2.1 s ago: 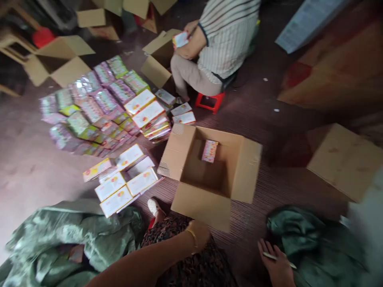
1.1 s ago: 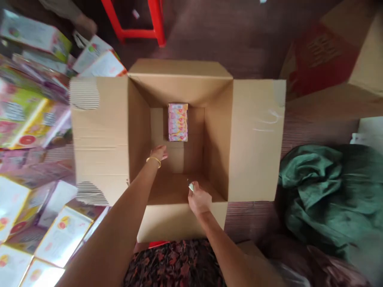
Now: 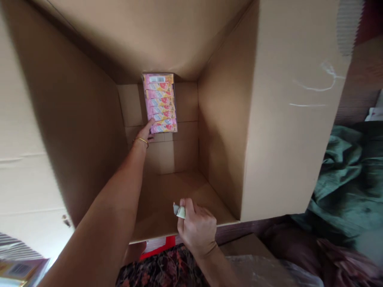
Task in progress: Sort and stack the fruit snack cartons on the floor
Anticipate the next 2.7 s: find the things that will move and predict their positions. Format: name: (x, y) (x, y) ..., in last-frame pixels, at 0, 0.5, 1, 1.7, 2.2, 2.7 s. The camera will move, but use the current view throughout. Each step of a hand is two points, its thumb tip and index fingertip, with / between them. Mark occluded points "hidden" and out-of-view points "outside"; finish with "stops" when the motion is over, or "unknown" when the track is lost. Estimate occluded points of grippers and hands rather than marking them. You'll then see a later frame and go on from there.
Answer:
pink and yellow snack carton with torn panel: (161, 103) (162, 101) (171, 96) (120, 108) outside outside
large open cardboard box: (171, 132) (162, 130) (157, 129) (161, 129) (178, 166) (178, 166)
small utility knife: (180, 210) (178, 209) (185, 206) (187, 201) outside hidden
left hand: (154, 119)/(156, 124) (157, 120)/(158, 124) (180, 122)/(163, 125) (75, 173)/(24, 164) unknown
right hand: (183, 203)/(183, 210) (182, 202)/(182, 209) (187, 202)/(184, 204) (187, 203)/(188, 198) outside unknown

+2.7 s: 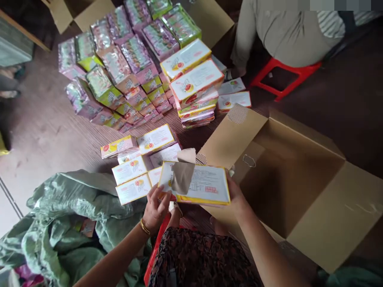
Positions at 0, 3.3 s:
pink and yellow snack carton with torn panel: (195, 183) (139, 170)
small utility knife: (231, 173) (147, 162)
left hand: (166, 198)/(171, 193) (98, 216)/(106, 213)
right hand: (224, 167)/(207, 173) (139, 165)/(145, 164)

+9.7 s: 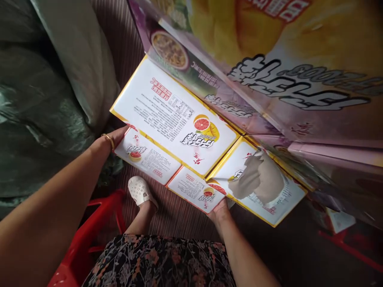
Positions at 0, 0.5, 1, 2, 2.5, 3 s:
bunch of snack cartons with white, orange-edged tops: (171, 174) (168, 176) (150, 220) (241, 191) (334, 236) hidden
left hand: (135, 132)/(138, 136) (133, 130)/(138, 146) (92, 164)/(110, 191) unknown

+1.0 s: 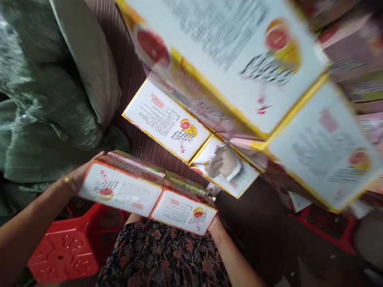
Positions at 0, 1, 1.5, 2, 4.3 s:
small utility knife: hidden (309, 205) outside outside hidden
bunch of snack cartons with white, orange-edged tops: (150, 197) (192, 161) (207, 165) (118, 60) (118, 60)
left hand: (104, 155)/(118, 175) outside/(31, 63) (221, 169)/(237, 161) unknown
right hand: (207, 193)/(194, 199) (294, 192)/(277, 185) outside/(379, 127) outside/(365, 132) unknown

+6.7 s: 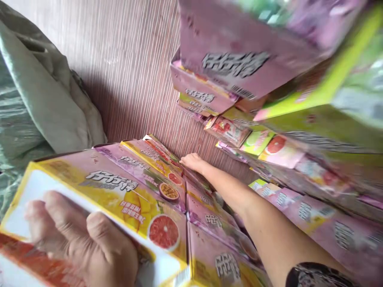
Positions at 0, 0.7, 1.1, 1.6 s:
right hand: (180, 160)/(183, 162) (256, 247)/(247, 233) (251, 283)/(245, 262) (238, 215)/(235, 211)

